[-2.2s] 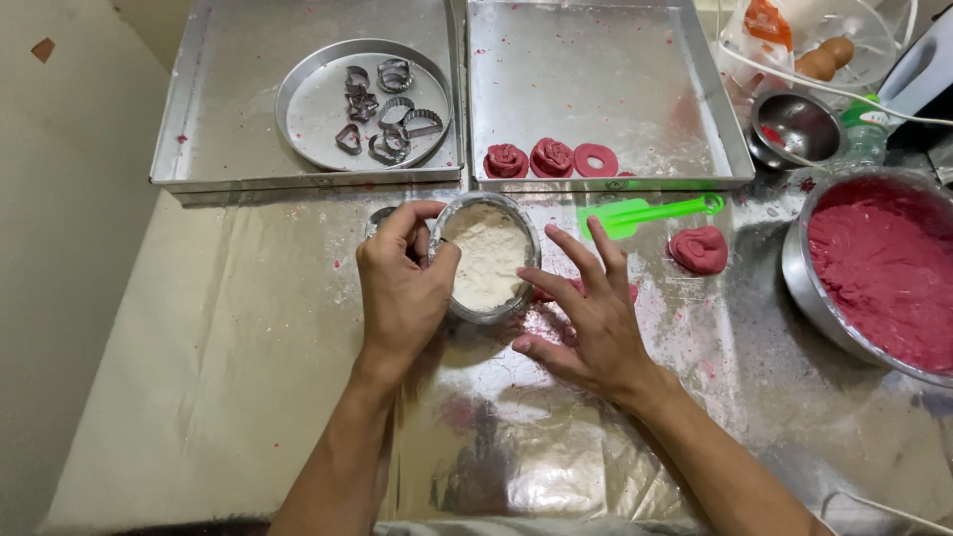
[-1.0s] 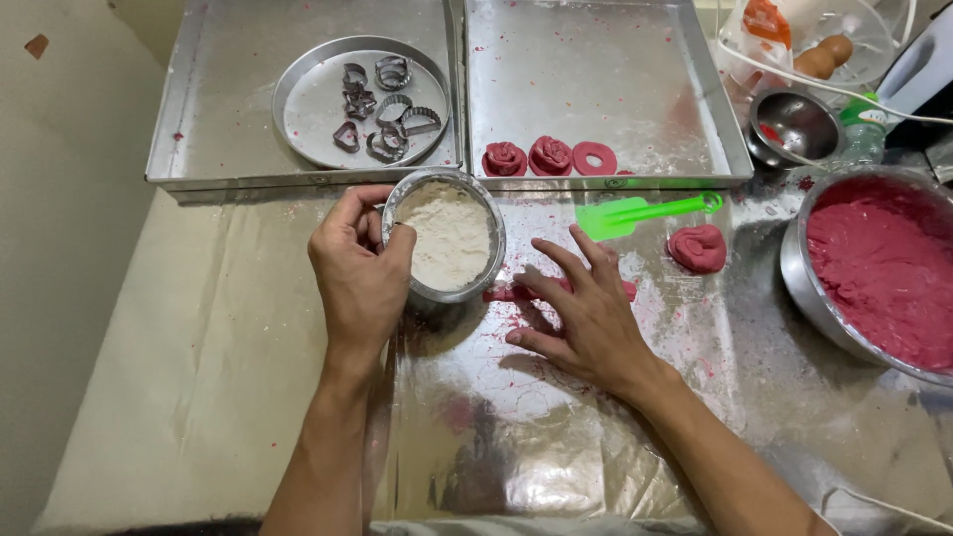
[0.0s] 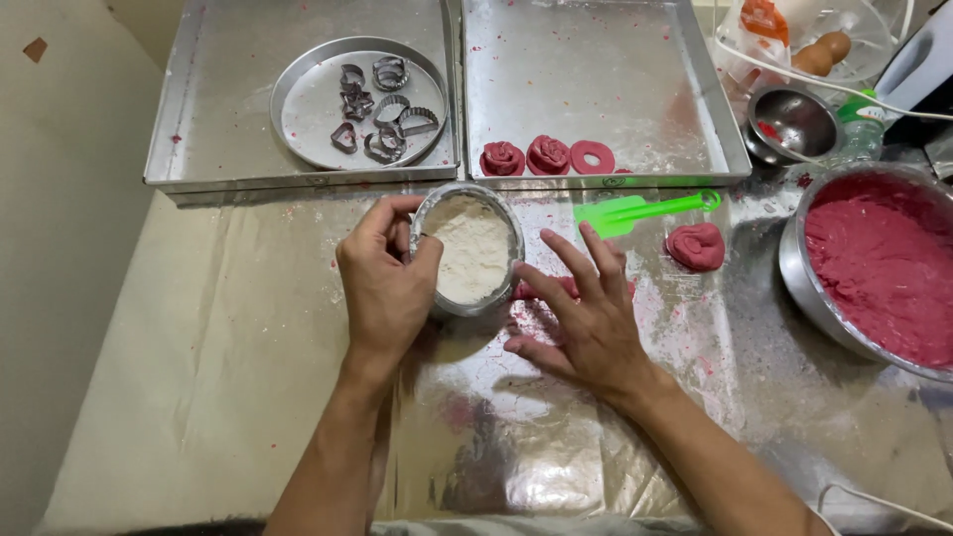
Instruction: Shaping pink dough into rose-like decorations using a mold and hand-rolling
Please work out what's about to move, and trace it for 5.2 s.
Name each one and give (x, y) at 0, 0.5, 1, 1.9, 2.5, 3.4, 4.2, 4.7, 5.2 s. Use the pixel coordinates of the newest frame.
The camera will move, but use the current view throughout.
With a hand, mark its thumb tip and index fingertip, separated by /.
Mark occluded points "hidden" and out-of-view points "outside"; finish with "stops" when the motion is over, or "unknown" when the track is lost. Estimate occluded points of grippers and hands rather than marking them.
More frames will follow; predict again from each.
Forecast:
metal cup of flour: (466, 249) (487, 261) (465, 248) (466, 248) (466, 248) (470, 252) (465, 251) (466, 251) (492, 263)
left hand: (425, 249)/(430, 211) (445, 257)/(452, 223) (423, 245)/(428, 212) (421, 247)/(427, 210) (424, 247)/(429, 211) (428, 249)/(433, 215) (423, 248)/(430, 212) (425, 248)/(431, 214) (451, 256)/(458, 222)
right hand: (500, 345)/(515, 268) (493, 363)/(503, 292) (516, 332)/(533, 279) (517, 324)/(531, 270) (514, 331)/(522, 278) (521, 338)/(545, 268) (524, 331)/(538, 278) (535, 312)/(556, 253) (504, 354)/(518, 287)

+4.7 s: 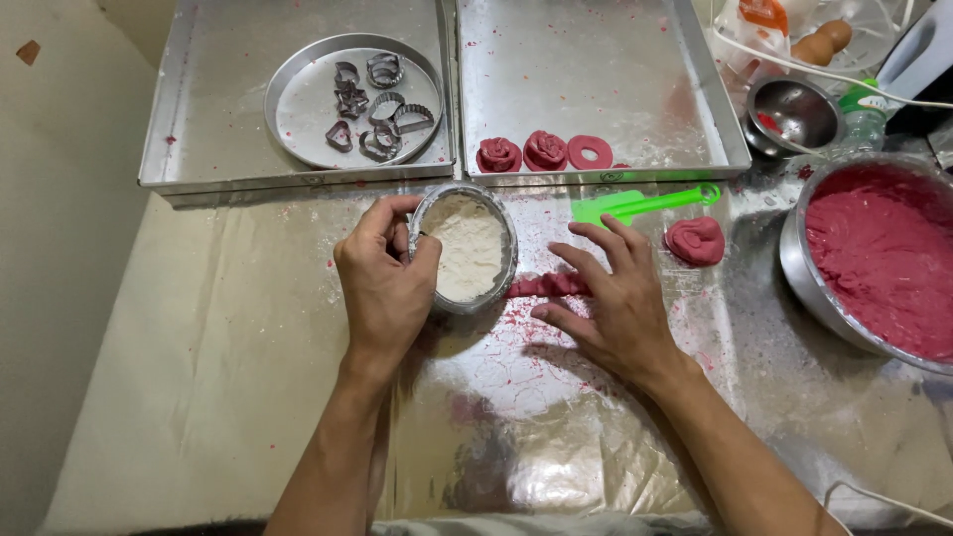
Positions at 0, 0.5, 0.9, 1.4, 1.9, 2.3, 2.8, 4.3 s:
metal cup of flour: (462, 249) (488, 260) (470, 252) (470, 252) (470, 251) (470, 251) (470, 250) (486, 260)
left hand: (420, 246)/(426, 212) (446, 254)/(453, 220) (426, 248)/(432, 213) (426, 248)/(432, 213) (425, 248)/(432, 212) (426, 249)/(430, 213) (426, 249)/(432, 214) (443, 254)/(452, 221)
right hand: (532, 309)/(553, 249) (501, 352)/(515, 284) (540, 323)/(559, 257) (532, 326)/(551, 277) (532, 322)/(551, 274) (532, 322)/(549, 279) (538, 316)/(552, 275) (560, 317)/(576, 274)

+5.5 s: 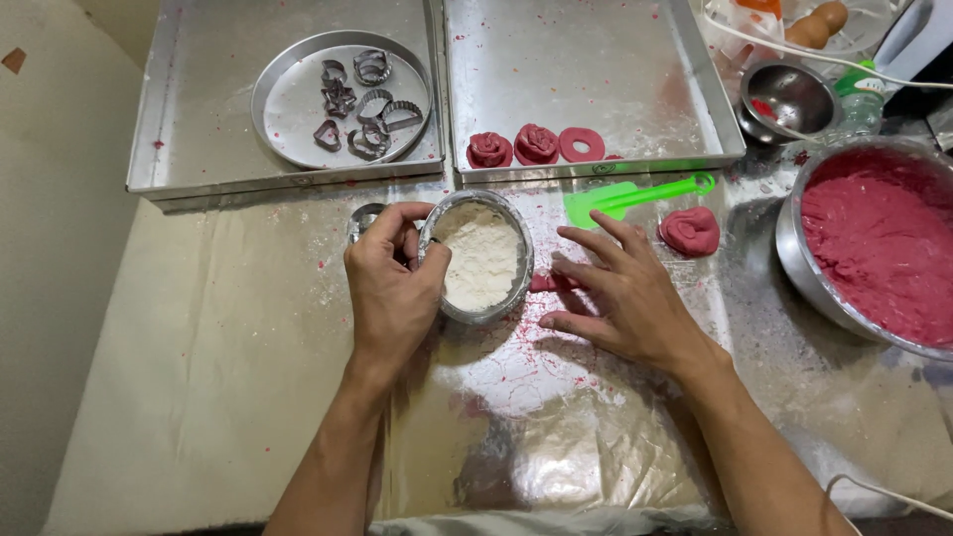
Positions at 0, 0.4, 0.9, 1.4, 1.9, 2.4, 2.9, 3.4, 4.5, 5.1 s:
metal cup of flour: (476, 256) (474, 256) (475, 256) (476, 255) (476, 255) (497, 267) (494, 266) (487, 261) stops
left hand: (430, 253)/(438, 219) (430, 252)/(437, 218) (430, 253)/(437, 219) (431, 253)/(438, 218) (430, 253)/(437, 219) (452, 261)/(460, 224) (449, 260)/(457, 225) (441, 257)/(449, 224) stops
right hand: (544, 318)/(556, 270) (551, 307)/(563, 272) (546, 316)/(557, 274) (545, 309)/(564, 272) (547, 307)/(563, 271) (511, 352)/(524, 285) (521, 348)/(530, 283) (622, 283)/(581, 272) (610, 286)/(579, 278) (600, 292)/(573, 277)

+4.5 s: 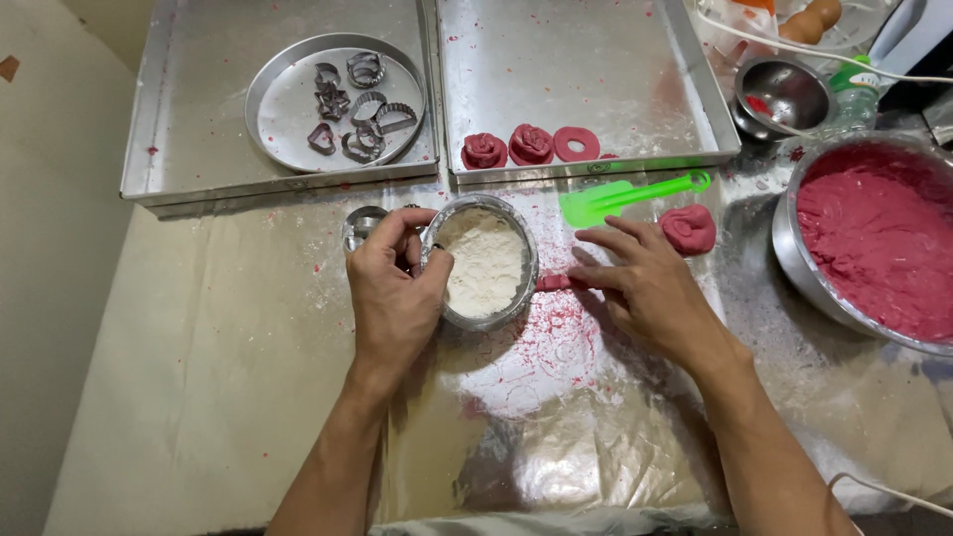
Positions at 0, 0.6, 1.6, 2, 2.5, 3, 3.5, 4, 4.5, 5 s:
metal cup of flour: (479, 262) (480, 263) (496, 271) (495, 271) (487, 264) (486, 266) (485, 265) (485, 265) (489, 267) (497, 270)
right hand: (606, 285)/(576, 278) (597, 291)/(569, 277) (530, 329)/(515, 301) (555, 325)/(523, 305) (636, 276)/(599, 272) (630, 283)/(595, 277) (614, 284)/(583, 278) (617, 277)/(588, 267) (611, 280)/(579, 272) (557, 324)/(524, 309)

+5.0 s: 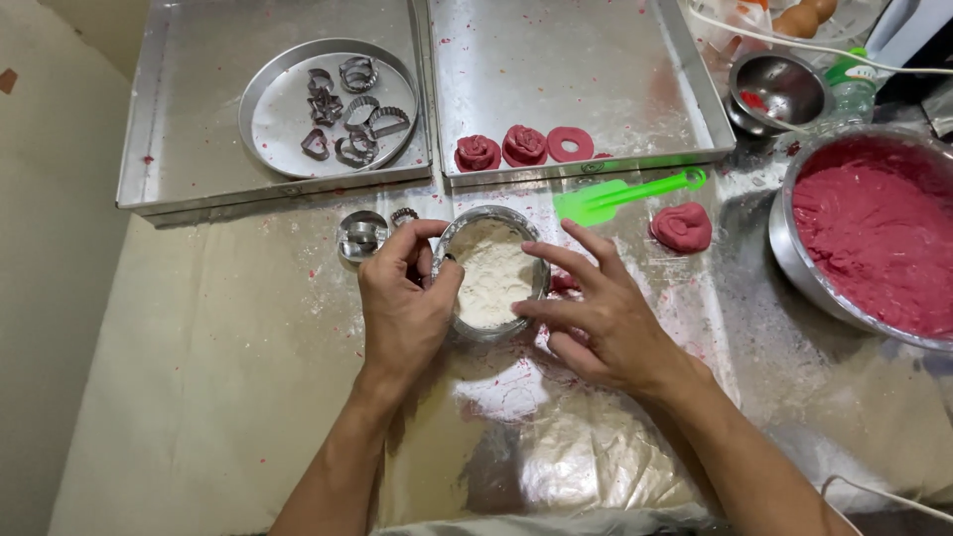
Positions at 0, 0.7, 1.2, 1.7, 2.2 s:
right hand: (551, 325)/(518, 311) (651, 279)/(614, 265) (647, 287)/(617, 278) (645, 293)/(623, 280) (614, 301)/(567, 261)

